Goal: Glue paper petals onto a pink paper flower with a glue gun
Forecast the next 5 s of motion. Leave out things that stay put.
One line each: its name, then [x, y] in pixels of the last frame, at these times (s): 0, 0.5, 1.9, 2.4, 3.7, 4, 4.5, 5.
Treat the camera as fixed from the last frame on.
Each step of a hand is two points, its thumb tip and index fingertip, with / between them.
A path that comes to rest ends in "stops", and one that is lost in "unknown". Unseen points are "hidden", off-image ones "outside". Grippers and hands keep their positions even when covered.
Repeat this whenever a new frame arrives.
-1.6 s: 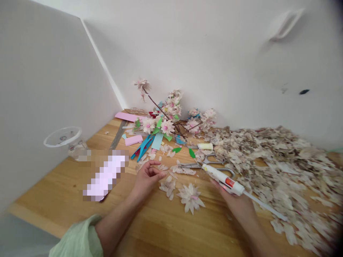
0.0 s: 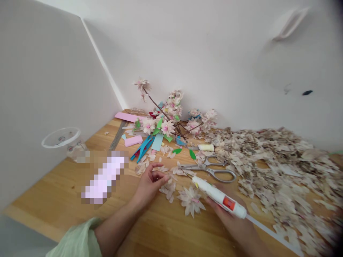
white hot glue gun: [219, 196] [212, 200] [209, 200] [208, 201] [229, 192] stops
small pale paper petal: [169, 176] [173, 178] [174, 180] [174, 180] [174, 181] stops
left hand: [172, 176]/[162, 166] [174, 178]/[164, 168] [177, 181]/[168, 170] [176, 181]/[168, 170] [176, 183]/[169, 171] [177, 184]/[170, 172] stops
right hand: [207, 195]/[207, 194] [201, 199]/[206, 203] [200, 198]/[207, 204] [200, 199]/[207, 207] [220, 194]/[219, 192] [221, 191]/[223, 190] [227, 215]/[237, 222] [198, 193]/[197, 197]

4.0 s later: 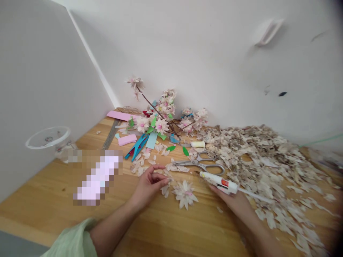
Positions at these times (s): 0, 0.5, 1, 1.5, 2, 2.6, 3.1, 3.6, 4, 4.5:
pale pink paper flower: [185, 194] [185, 194] [185, 191] [180, 185] [181, 187] [180, 189] [179, 188] [182, 191] [183, 195] [186, 202]
small pale paper petal: [170, 178] [169, 178] [170, 179] [168, 177] [169, 177] [169, 178] [168, 178] [173, 184] [177, 189] hidden
left hand: [172, 179]/[165, 168] [170, 180]/[164, 169] [170, 181]/[164, 170] [168, 179]/[162, 168] [167, 179]/[162, 168] [165, 178]/[155, 159] [165, 178]/[154, 158] [166, 185]/[159, 162] [169, 191]/[169, 169] [172, 197]/[186, 188]
right hand: [212, 184]/[213, 183] [217, 204]/[225, 210] [191, 187]/[190, 190] [187, 182]/[184, 184] [190, 184]/[187, 185] [189, 185]/[186, 187] [186, 189]/[185, 189] [187, 186]/[182, 187] [188, 187]/[184, 189] [187, 188]/[185, 195]

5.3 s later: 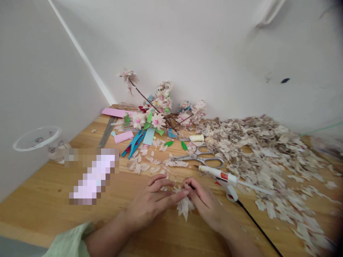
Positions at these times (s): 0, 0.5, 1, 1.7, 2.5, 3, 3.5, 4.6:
left hand: [171, 199]/[186, 192] [168, 205]/[184, 190] [166, 204]/[177, 183] [167, 200]/[178, 180] [171, 197]/[180, 185] stops

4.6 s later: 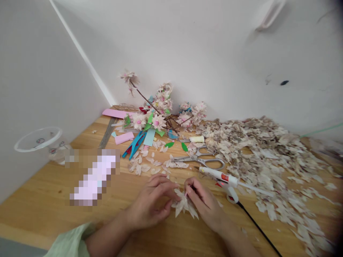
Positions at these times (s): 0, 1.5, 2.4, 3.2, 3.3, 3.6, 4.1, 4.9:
pale pink paper flower: [184, 201] [185, 201] [184, 201] [182, 201] [182, 201] [182, 201] [183, 200] [183, 193]
left hand: [169, 200]/[181, 187] [169, 200]/[182, 190] [167, 203]/[181, 188] [167, 210]/[181, 189] [167, 210]/[181, 189] [168, 208]/[181, 189] [167, 209]/[183, 192] [165, 200]/[176, 182]

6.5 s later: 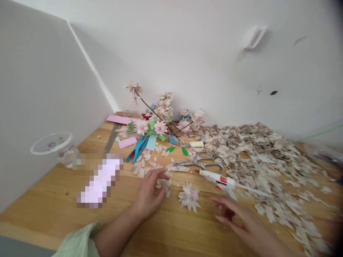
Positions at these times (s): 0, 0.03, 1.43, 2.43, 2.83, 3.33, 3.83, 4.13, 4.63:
white hot glue gun: [218, 178] [218, 178] [214, 174] [209, 180] stops
left hand: [162, 185]/[166, 171] [162, 185]/[166, 171] [154, 175]/[151, 159] [157, 176]/[160, 164] [154, 191]/[167, 179] [156, 182]/[164, 167] [142, 162]/[129, 149] [145, 173]/[150, 158] [152, 169]/[161, 159]
right hand: [218, 214]/[209, 200] [222, 215]/[212, 202] [204, 179]/[202, 176] [201, 185]/[198, 183] stops

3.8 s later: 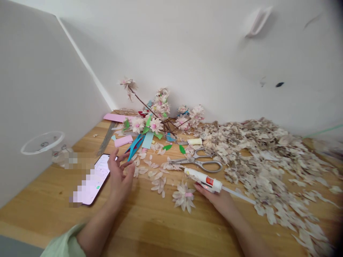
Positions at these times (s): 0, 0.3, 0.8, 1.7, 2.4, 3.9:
small pale paper petal: hidden hidden hidden hidden [162, 156] [164, 169]
left hand: [135, 161]/[122, 148] [140, 172]/[144, 157] [147, 168]/[156, 158] [154, 164]/[159, 160] [159, 166]/[161, 155] [165, 171]/[156, 162]

